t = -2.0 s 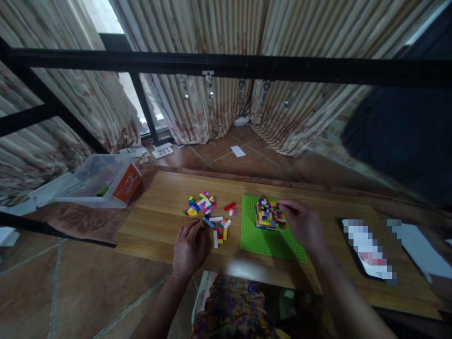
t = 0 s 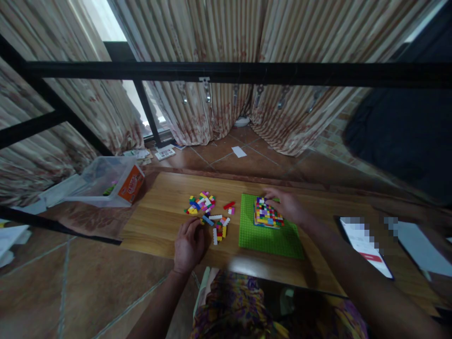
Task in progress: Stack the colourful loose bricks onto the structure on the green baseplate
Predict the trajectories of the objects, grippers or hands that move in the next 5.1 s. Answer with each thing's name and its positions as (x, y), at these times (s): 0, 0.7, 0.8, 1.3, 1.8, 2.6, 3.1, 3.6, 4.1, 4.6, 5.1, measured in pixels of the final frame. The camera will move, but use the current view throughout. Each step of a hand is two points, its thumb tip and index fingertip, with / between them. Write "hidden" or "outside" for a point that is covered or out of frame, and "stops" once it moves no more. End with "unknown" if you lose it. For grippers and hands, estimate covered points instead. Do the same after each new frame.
left hand: (200, 230)/(202, 222) (192, 230)/(194, 219) (193, 228)/(196, 218) (196, 228)/(198, 228) (196, 228)/(197, 228) (196, 227)/(198, 224) (196, 226)/(197, 224) (196, 227)/(197, 224) (196, 226)/(198, 224) (208, 231)/(207, 227) (246, 247)/(243, 237)
right hand: (267, 199)/(260, 192) (215, 221)/(209, 222) (212, 219)/(206, 219) (214, 217)/(211, 219) (211, 216)/(208, 217) (277, 210)/(273, 207) (271, 198)/(265, 195) (268, 200)/(262, 195) (267, 201)/(260, 196) (265, 222)/(259, 219) (251, 254)/(245, 242)

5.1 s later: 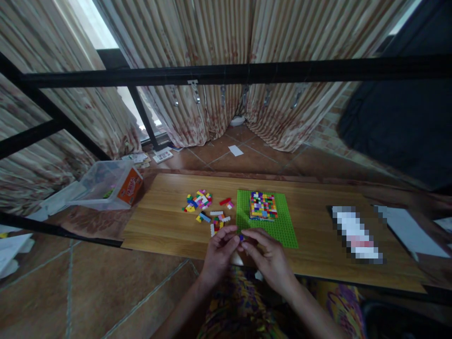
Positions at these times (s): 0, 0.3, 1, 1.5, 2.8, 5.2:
small purple brick: (242, 239) (242, 240) (243, 241) (273, 211) (258, 193) hidden
long white brick: (213, 230) (213, 230) (213, 230) (213, 230) hidden (201, 226)
left hand: (241, 237)/(238, 229) (240, 238)/(239, 232) (244, 245)/(240, 232) (223, 232)/(211, 214) (218, 225)/(210, 212) (203, 235)/(195, 218)
right hand: (245, 244)/(240, 234) (244, 246)/(237, 240) (247, 243)/(242, 245) (277, 212)/(274, 212) (258, 196)/(257, 194) (241, 214)/(234, 207)

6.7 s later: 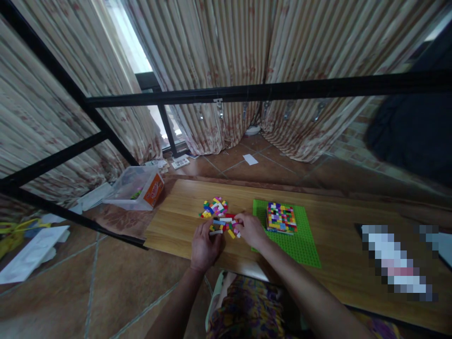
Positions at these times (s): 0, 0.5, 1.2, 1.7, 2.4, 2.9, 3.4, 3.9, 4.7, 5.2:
long light blue brick: hidden hidden (225, 220) (237, 228) (236, 225) stops
small red brick: hidden hidden hidden hidden hidden hidden (241, 260) (269, 257) (297, 216) (292, 212)
left hand: (218, 234)/(215, 221) (215, 235)/(215, 220) (216, 232)/(213, 222) (209, 235)/(211, 222) (201, 230)/(200, 216) (203, 227)/(206, 227) (245, 263)/(244, 268) (249, 263)/(248, 267) (218, 236)/(216, 234) (218, 237)/(216, 235)
right hand: (237, 224)/(233, 223) (216, 220)/(212, 220) (226, 217)/(222, 214) (239, 221)/(236, 220) (236, 222)/(234, 222) (237, 236)/(233, 236) (242, 258)/(242, 262) (273, 261)/(266, 258) (299, 219)/(295, 219) (292, 215)/(289, 215)

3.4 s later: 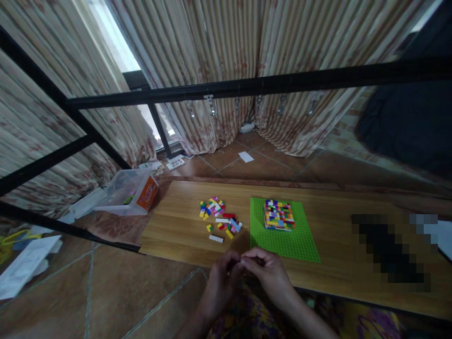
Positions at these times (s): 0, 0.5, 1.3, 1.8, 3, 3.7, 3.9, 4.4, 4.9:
small red brick: (240, 261) (268, 256) (294, 212) (289, 209) (279, 203) (279, 202) (278, 202) hidden hidden
small green brick: hidden (247, 260) hidden hidden hidden hidden hidden (235, 234) (257, 237)
left hand: (244, 263)/(243, 269) (248, 263)/(247, 267) (215, 237)/(213, 236) (215, 238)/(213, 236) (216, 238)/(214, 235) (216, 238)/(215, 236) (216, 238)/(214, 236) (237, 235)/(235, 234) (258, 239)/(256, 239)
right hand: (241, 259)/(241, 263) (272, 260)/(265, 257) (296, 215)/(293, 215) (290, 212)/(286, 211) (277, 204)/(278, 202) (276, 204)/(278, 200) (276, 203)/(278, 200) (267, 226)/(261, 224) (262, 243)/(256, 237)

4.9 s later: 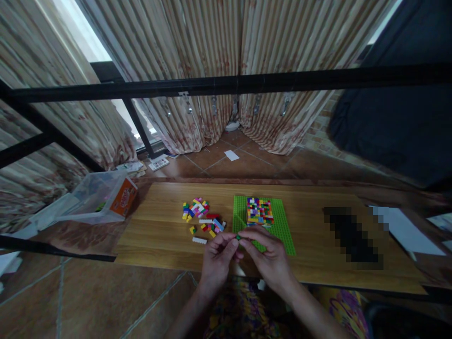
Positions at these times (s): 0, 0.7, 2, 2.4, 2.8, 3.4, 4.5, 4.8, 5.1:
small green brick: (238, 237) hidden (262, 200) (260, 200) (260, 199) hidden hidden hidden hidden
small yellow brick: (192, 229) (192, 229) (192, 229) (192, 229) (192, 229) (192, 231) (235, 239) (242, 244) (246, 247)
small green brick: hidden hidden hidden hidden hidden hidden (238, 238) (244, 243) (247, 246)
left hand: (239, 240)/(238, 239) (243, 249)/(245, 264) (187, 242)/(189, 241) (185, 241)/(187, 240) (184, 240)/(187, 239) (190, 235)/(195, 227) (236, 244)/(232, 237) (245, 247)/(242, 243) (249, 250)/(246, 249)
right hand: (243, 243)/(237, 238) (245, 259)/(237, 260) (265, 199)/(262, 200) (261, 201)/(260, 202) (260, 201)/(259, 203) (273, 198)/(271, 200) (239, 243)/(239, 242) (245, 247)/(244, 251) (249, 249)/(247, 257)

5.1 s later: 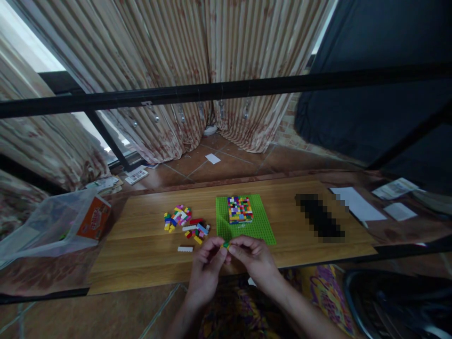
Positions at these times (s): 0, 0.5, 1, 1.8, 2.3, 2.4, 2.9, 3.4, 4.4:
small yellow brick: (225, 246) (218, 247) stops
small green brick: (227, 245) (221, 247) (221, 249) (220, 250) (221, 250) (221, 249) (218, 247) (219, 249) (242, 197)
left hand: (228, 248)/(227, 248) (222, 250)/(220, 251) (221, 252)/(219, 253) (221, 252)/(220, 252) (221, 252)/(220, 253) (221, 252)/(220, 252) (219, 250)/(217, 247) (221, 253)/(218, 253) (219, 251)/(217, 252)
right hand: (227, 247)/(227, 255) (252, 209)/(249, 209) (242, 198)/(238, 201) (242, 195)/(240, 197) (239, 197)/(237, 201) (239, 197)/(237, 201) (229, 230)/(225, 230) (220, 250)/(219, 255) (243, 197)/(240, 200)

